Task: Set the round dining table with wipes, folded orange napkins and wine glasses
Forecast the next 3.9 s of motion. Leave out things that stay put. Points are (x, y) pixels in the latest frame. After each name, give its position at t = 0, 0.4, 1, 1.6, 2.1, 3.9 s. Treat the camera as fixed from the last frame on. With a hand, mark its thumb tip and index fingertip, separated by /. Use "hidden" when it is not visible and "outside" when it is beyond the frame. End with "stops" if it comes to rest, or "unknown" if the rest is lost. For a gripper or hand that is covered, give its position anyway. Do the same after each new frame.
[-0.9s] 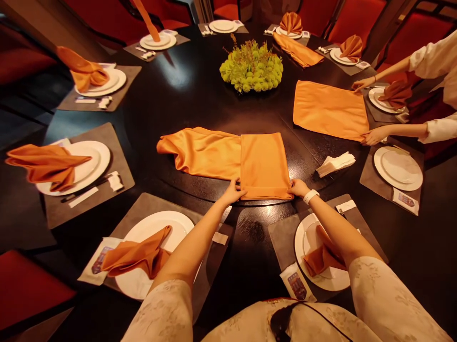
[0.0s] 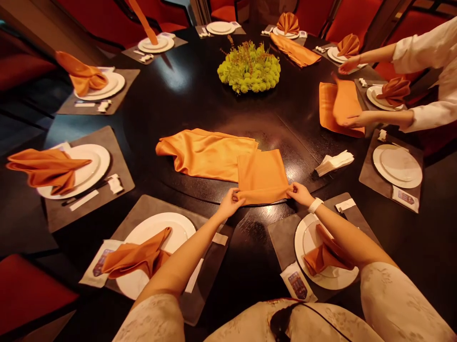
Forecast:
orange cloth napkin: (262, 177) (261, 178) (262, 189) (261, 184) (261, 187) (246, 192)
left hand: (244, 200)/(240, 192) (245, 197)/(236, 177) (240, 211)/(244, 205) (246, 195)/(249, 193) (242, 192)/(245, 183) unknown
right hand: (288, 193)/(290, 192) (287, 187)/(286, 179) (287, 201)/(285, 200) (279, 193)/(277, 193) (275, 182)/(272, 176) (250, 187)/(254, 184)

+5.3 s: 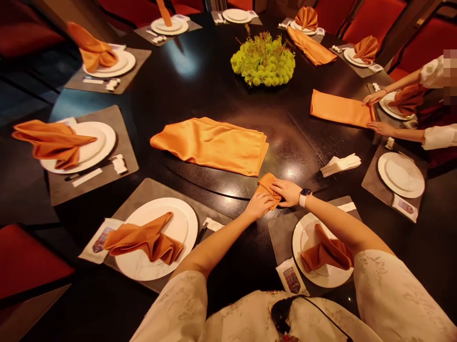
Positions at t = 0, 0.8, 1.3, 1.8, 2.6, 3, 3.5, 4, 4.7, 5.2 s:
orange cloth napkin: (268, 188) (267, 187) (264, 186) (251, 231) outside outside outside outside outside outside
left hand: (271, 205)/(275, 203) (261, 186)/(259, 190) (256, 182)/(256, 182) (236, 212)/(242, 203) outside outside outside outside outside (4, 2)/(23, 15)
right hand: (276, 202)/(270, 188) (271, 187)/(270, 185) (261, 198)/(260, 197) (259, 233)/(255, 224) outside outside outside unknown

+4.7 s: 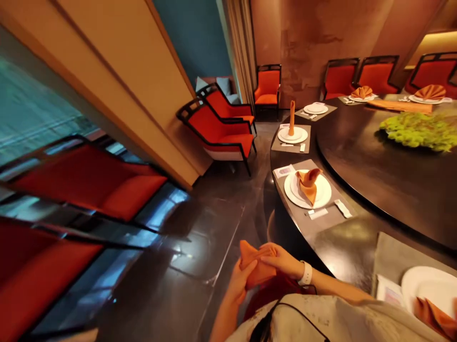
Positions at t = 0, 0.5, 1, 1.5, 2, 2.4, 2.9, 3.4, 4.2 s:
orange cloth napkin: (256, 265) (218, 177) (255, 118) (273, 110) (296, 101) (309, 105) stops
left hand: (257, 257)/(250, 250) (217, 176)/(216, 178) (242, 117)/(244, 120) (268, 111)/(268, 114) (294, 100)/(295, 102) (311, 102)/(312, 105) (317, 99)/(316, 104) (318, 104)/(317, 107) (318, 101)/(313, 106)
right hand: (261, 257)/(260, 248) (218, 168)/(218, 171) (257, 117)/(259, 118) (273, 102)/(275, 106) (296, 99)/(298, 102) (309, 102)/(311, 105) (310, 105)/(309, 106) (309, 106)/(309, 107) (308, 101)/(308, 105)

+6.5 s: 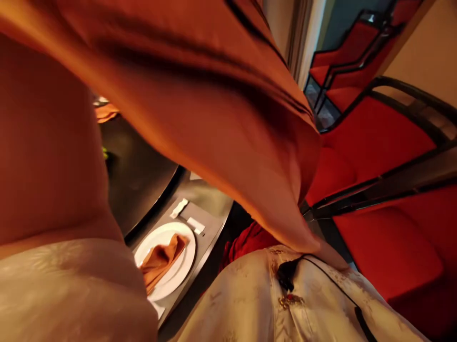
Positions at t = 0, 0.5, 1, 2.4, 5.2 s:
stack of orange napkins: hidden hidden (270, 88) hidden outside

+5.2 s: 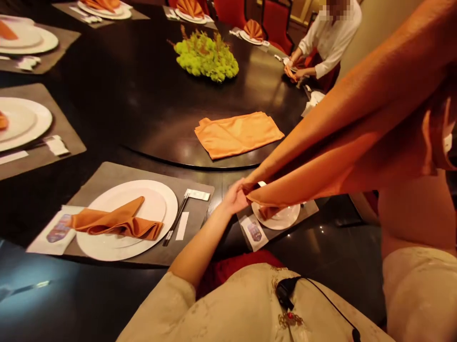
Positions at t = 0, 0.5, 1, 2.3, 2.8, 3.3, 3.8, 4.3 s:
stack of orange napkins: (239, 134) (239, 134) (239, 134) (242, 124) (242, 142) (243, 142) (251, 140) (246, 69)
stack of orange napkins: (357, 133) (257, 127) (255, 161) (252, 159) (253, 154) (255, 154) (264, 128) (265, 68)
left hand: (246, 179)/(254, 182) (202, 146)/(196, 146) (223, 167)/(218, 169) (197, 101)/(193, 106) (212, 144)/(205, 147) (221, 151)/(215, 153) (207, 122)/(201, 131) (157, 15)/(145, 21)

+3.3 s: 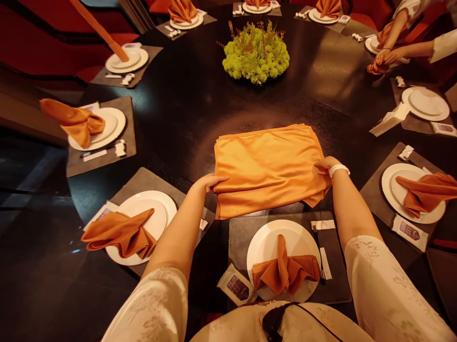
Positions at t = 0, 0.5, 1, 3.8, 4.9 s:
stack of orange napkins: (270, 161) (270, 171) (269, 75) (268, 182) (266, 176)
stack of orange napkins: (268, 195) (269, 184) (264, 94) (267, 195) (266, 190)
left hand: (232, 179)/(228, 177) (208, 153)/(206, 159) (135, 19)/(131, 33) (220, 173)/(218, 172) (223, 191)/(217, 189)
right hand: (310, 162)/(317, 159) (350, 150)/(344, 149) (404, 61)/(401, 53) unknown

